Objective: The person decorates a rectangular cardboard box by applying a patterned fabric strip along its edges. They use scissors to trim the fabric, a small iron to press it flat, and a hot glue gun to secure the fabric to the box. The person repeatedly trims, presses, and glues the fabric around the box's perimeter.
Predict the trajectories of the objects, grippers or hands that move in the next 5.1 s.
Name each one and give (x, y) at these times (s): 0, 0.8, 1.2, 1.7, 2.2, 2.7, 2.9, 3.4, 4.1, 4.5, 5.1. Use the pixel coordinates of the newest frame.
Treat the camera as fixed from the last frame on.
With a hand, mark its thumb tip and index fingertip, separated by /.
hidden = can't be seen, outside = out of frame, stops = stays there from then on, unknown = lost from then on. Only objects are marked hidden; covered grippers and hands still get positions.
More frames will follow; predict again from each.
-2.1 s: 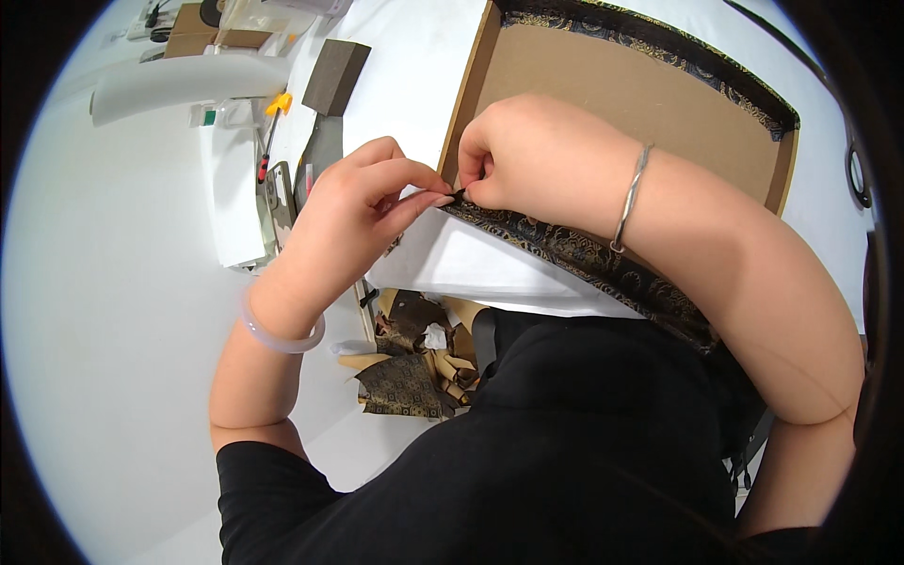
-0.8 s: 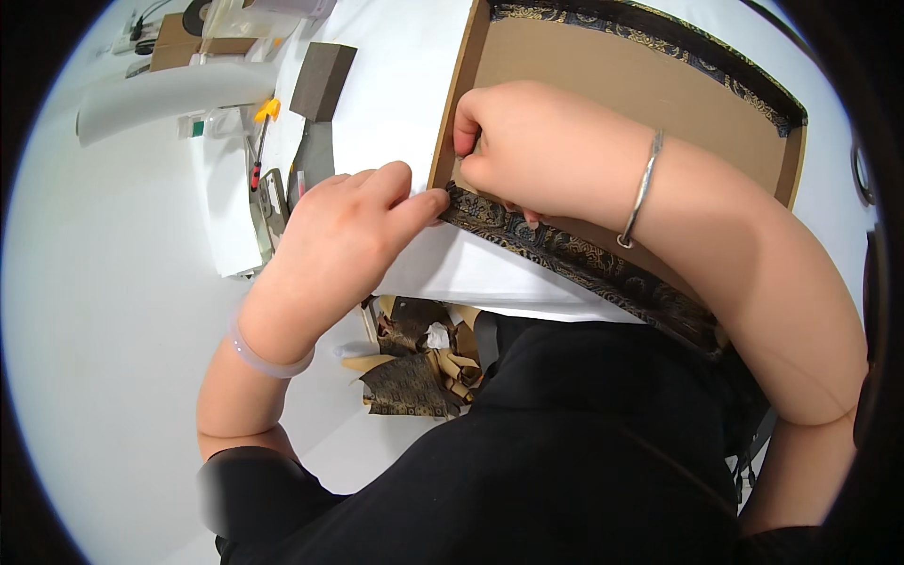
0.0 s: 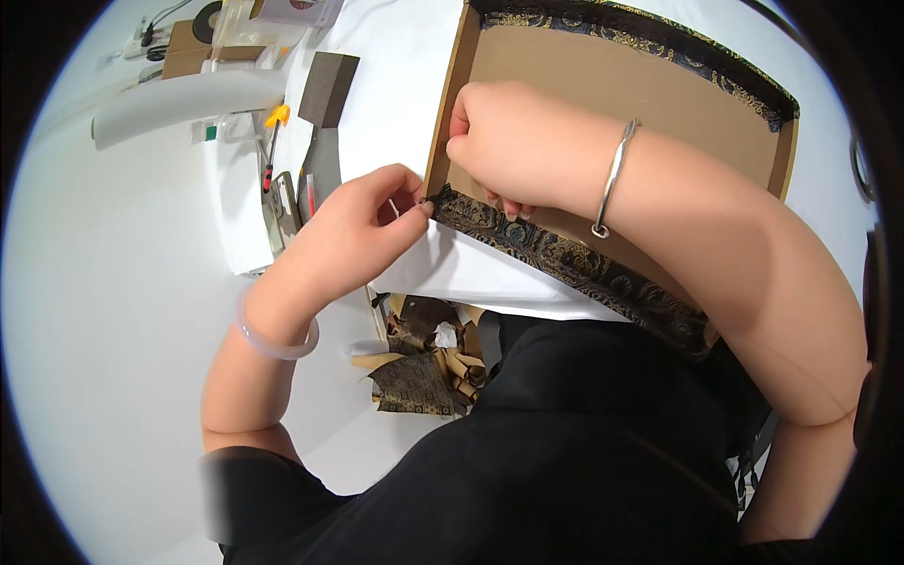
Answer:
left hand: (424, 210)/(415, 209) (430, 189)/(414, 219) (434, 200)/(420, 225) (434, 185)/(417, 226) (383, 197)/(392, 183) (428, 220)/(428, 198) (429, 227)/(429, 206) (419, 231)/(421, 213) (420, 233)/(419, 217) (421, 236)/(425, 208) (445, 253)/(406, 183)
right hand: (463, 149)/(467, 150) (453, 181)/(470, 195) (448, 150)/(471, 181) (446, 157)/(473, 184) (454, 136)/(471, 177) (455, 113)/(475, 157) (453, 115)/(472, 159) (453, 125)/(472, 168) (440, 134)/(460, 171) (442, 134)/(461, 172) (456, 156)/(456, 162)

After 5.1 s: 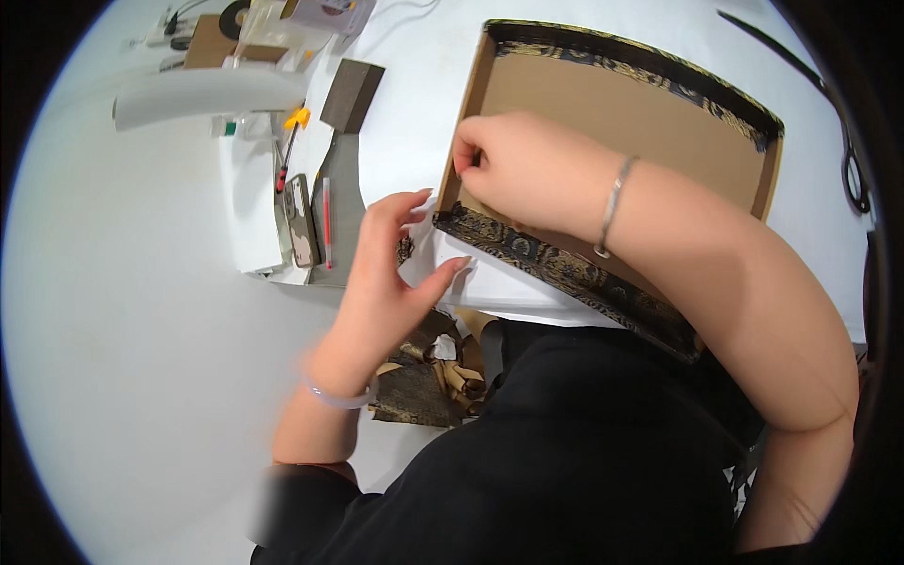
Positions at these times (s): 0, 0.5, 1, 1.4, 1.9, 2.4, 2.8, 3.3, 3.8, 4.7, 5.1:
shallow cardboard box with patterned fabric trim: (614, 169) (599, 162) (598, 170) (604, 169) (608, 178) (615, 189) (617, 181) stops
left hand: (458, 262)/(426, 192) (502, 263)/(452, 207) (501, 261)/(451, 210) (499, 265)/(453, 214) (463, 269)/(446, 218) (461, 224)/(435, 231) (454, 221)/(431, 241) (450, 216)/(426, 233) (471, 175)/(441, 203) (517, 275)/(478, 242) (507, 281)/(476, 237)
right hand: (474, 170)/(473, 175) (520, 200)/(489, 201) (516, 195)/(486, 197) (506, 192)/(502, 202) (482, 166)/(482, 187) (466, 130)/(458, 140) (468, 117)/(450, 142) (470, 111)/(445, 129) (474, 100)/(451, 117) (510, 206)/(530, 192) (511, 229)/(541, 206)

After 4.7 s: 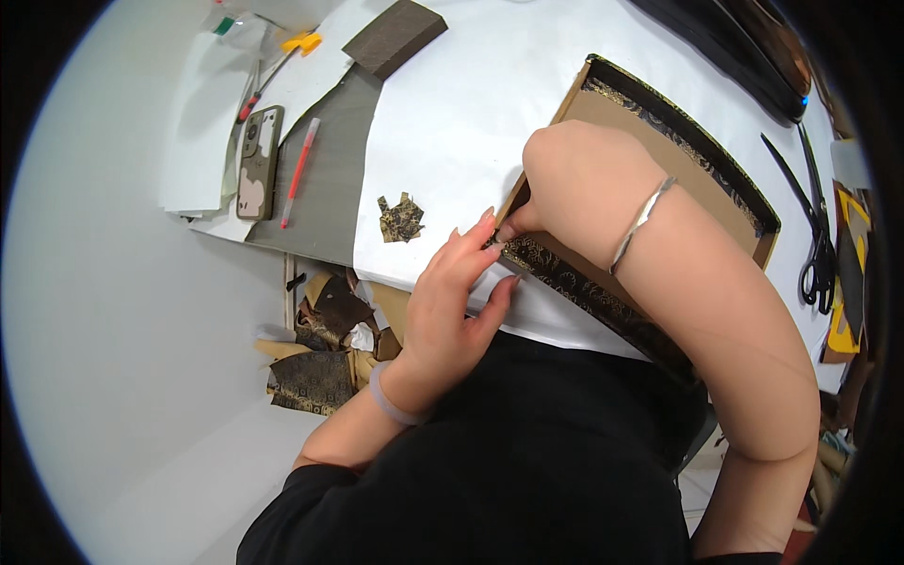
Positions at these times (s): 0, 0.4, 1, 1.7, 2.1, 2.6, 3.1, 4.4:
left hand: (510, 284)/(494, 244) (497, 287)/(497, 238) (489, 286)/(487, 237) (475, 280)/(477, 234) (468, 279)/(473, 232) (472, 277)/(476, 232) (486, 280)/(486, 231) (475, 292)/(482, 244)
right hand: (530, 216)/(550, 209) (528, 239)/(559, 225) (615, 309)/(650, 305) (688, 338)/(699, 326) (690, 346)/(699, 313) (688, 343)/(690, 295) (622, 275)/(604, 243) (531, 220)/(500, 235)

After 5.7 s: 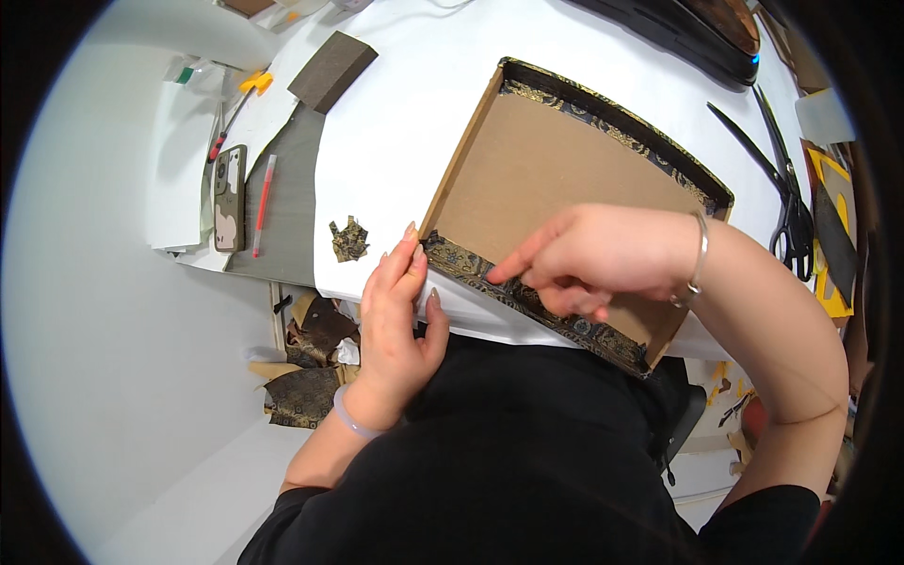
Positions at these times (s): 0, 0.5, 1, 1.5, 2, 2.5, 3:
shallow cardboard box with patterned fabric trim: (572, 212) (575, 225) (594, 217) (680, 172) (616, 191) (752, 221) (770, 225)
left hand: (428, 295)/(421, 252) (468, 317)/(465, 276) (560, 336)/(575, 325) (605, 321)/(623, 294) (504, 266)/(522, 218) (706, 232)/(710, 221) (688, 214)/(673, 142)
right hand: (538, 282)/(501, 281) (697, 281)/(675, 250) (767, 260)/(760, 207) (791, 244)/(794, 212) (769, 183)/(755, 152) (817, 255)/(819, 242) (822, 252)/(825, 249)

